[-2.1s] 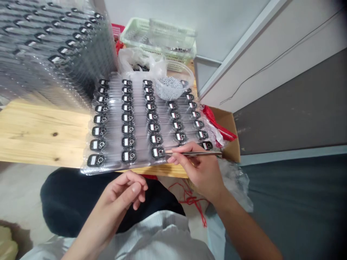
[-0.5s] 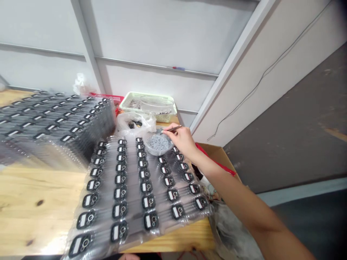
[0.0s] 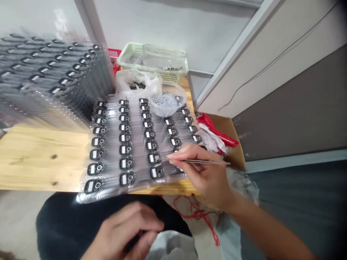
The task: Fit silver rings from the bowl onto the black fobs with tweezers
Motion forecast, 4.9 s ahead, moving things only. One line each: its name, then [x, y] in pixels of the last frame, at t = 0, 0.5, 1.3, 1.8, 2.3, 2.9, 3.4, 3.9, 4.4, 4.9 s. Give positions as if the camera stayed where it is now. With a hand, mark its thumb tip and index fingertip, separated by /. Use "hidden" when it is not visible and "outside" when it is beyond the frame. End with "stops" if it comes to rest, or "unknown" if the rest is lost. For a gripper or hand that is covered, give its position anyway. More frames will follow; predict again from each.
metal tweezers: [196, 162] [186, 169] [185, 167] [183, 167] [183, 166] [183, 162] stops
left hand: [151, 221]/[162, 221] [154, 171]/[154, 157] stops
right hand: [175, 158]/[173, 161] [168, 164]/[166, 170] [168, 163]/[167, 168] [165, 163]/[165, 168] [165, 162]/[165, 166] [166, 161]/[165, 165] [167, 160]/[166, 165] [164, 162]/[164, 166] [166, 160]/[166, 162] [166, 161]/[165, 163]

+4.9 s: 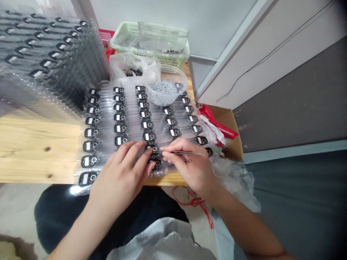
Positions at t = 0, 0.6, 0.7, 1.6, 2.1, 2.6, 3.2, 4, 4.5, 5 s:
metal tweezers: [182, 152] [183, 150] [183, 150] [184, 142] [184, 143] [186, 143] [188, 145] [216, 76] [185, 74] [185, 78]
left hand: [150, 165]/[150, 150] [151, 165]/[151, 150] [151, 165]/[151, 150] [152, 165]/[151, 150] [152, 165]/[151, 149] [152, 166]/[151, 150] [152, 163]/[150, 148] [143, 163]/[149, 148] [141, 159]/[148, 149] [141, 160]/[148, 150]
right hand: [163, 152]/[163, 154] [163, 150]/[164, 153] [164, 150]/[165, 153] [166, 142]/[170, 146] [165, 143]/[169, 147] [167, 142]/[171, 146] [169, 141]/[171, 143] [196, 79]/[196, 81] [173, 78]/[171, 80] [172, 81]/[171, 82]

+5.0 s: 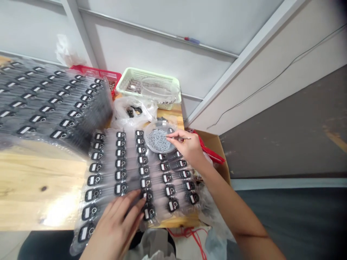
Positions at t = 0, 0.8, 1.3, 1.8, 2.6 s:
metal tweezers: [177, 138] [193, 165] [169, 173] [167, 173] [185, 165]
left hand: [140, 215]/[146, 201] [139, 211]/[145, 199] [143, 202]/[147, 192] [143, 204]/[147, 194] [147, 197]/[149, 187]
right hand: [167, 138]/[167, 138] [183, 162]/[185, 164] [159, 177]/[161, 179] [158, 177]/[159, 178] [172, 165]/[175, 164]

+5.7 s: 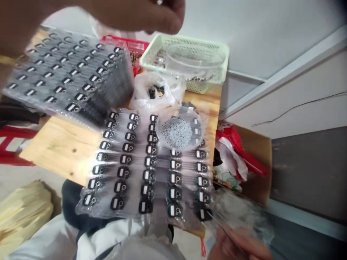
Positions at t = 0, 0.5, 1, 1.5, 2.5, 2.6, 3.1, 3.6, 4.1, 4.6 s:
metal tweezers: hidden hidden hidden [201, 216] [173, 175] [173, 174] [177, 178] [170, 175] [170, 175] [212, 180]

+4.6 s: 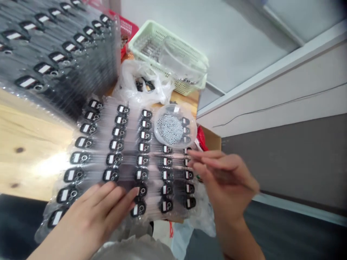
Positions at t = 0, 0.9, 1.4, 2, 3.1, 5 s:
metal tweezers: [220, 173] [202, 136] [214, 149] [176, 165] [166, 163] hidden
left hand: [121, 204]/[136, 192] [117, 204]/[135, 190] [128, 198]/[136, 191] [140, 195]/[143, 176] [139, 195]/[142, 176] unknown
right hand: [190, 163]/[197, 161] [185, 131]/[185, 134] [195, 141]/[197, 143] [162, 166]/[162, 169] [153, 163]/[152, 166] [221, 176]/[209, 170]

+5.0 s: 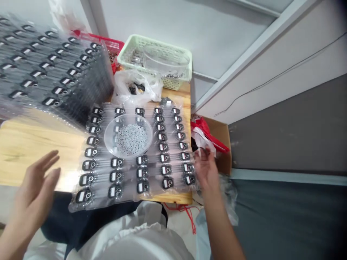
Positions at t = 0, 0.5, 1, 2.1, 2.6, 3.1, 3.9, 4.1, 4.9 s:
metal tweezers: hidden hidden [224, 163] [154, 134] [179, 132] [189, 155] [186, 155] [186, 155] [196, 149]
right hand: [213, 151]/[204, 150] [198, 161]/[188, 159] [225, 166]/[227, 159] [143, 136]/[143, 140] [161, 133]/[161, 137] [176, 152]/[178, 154] [173, 152]/[174, 154] [172, 152]/[174, 154] [175, 143]/[175, 145]

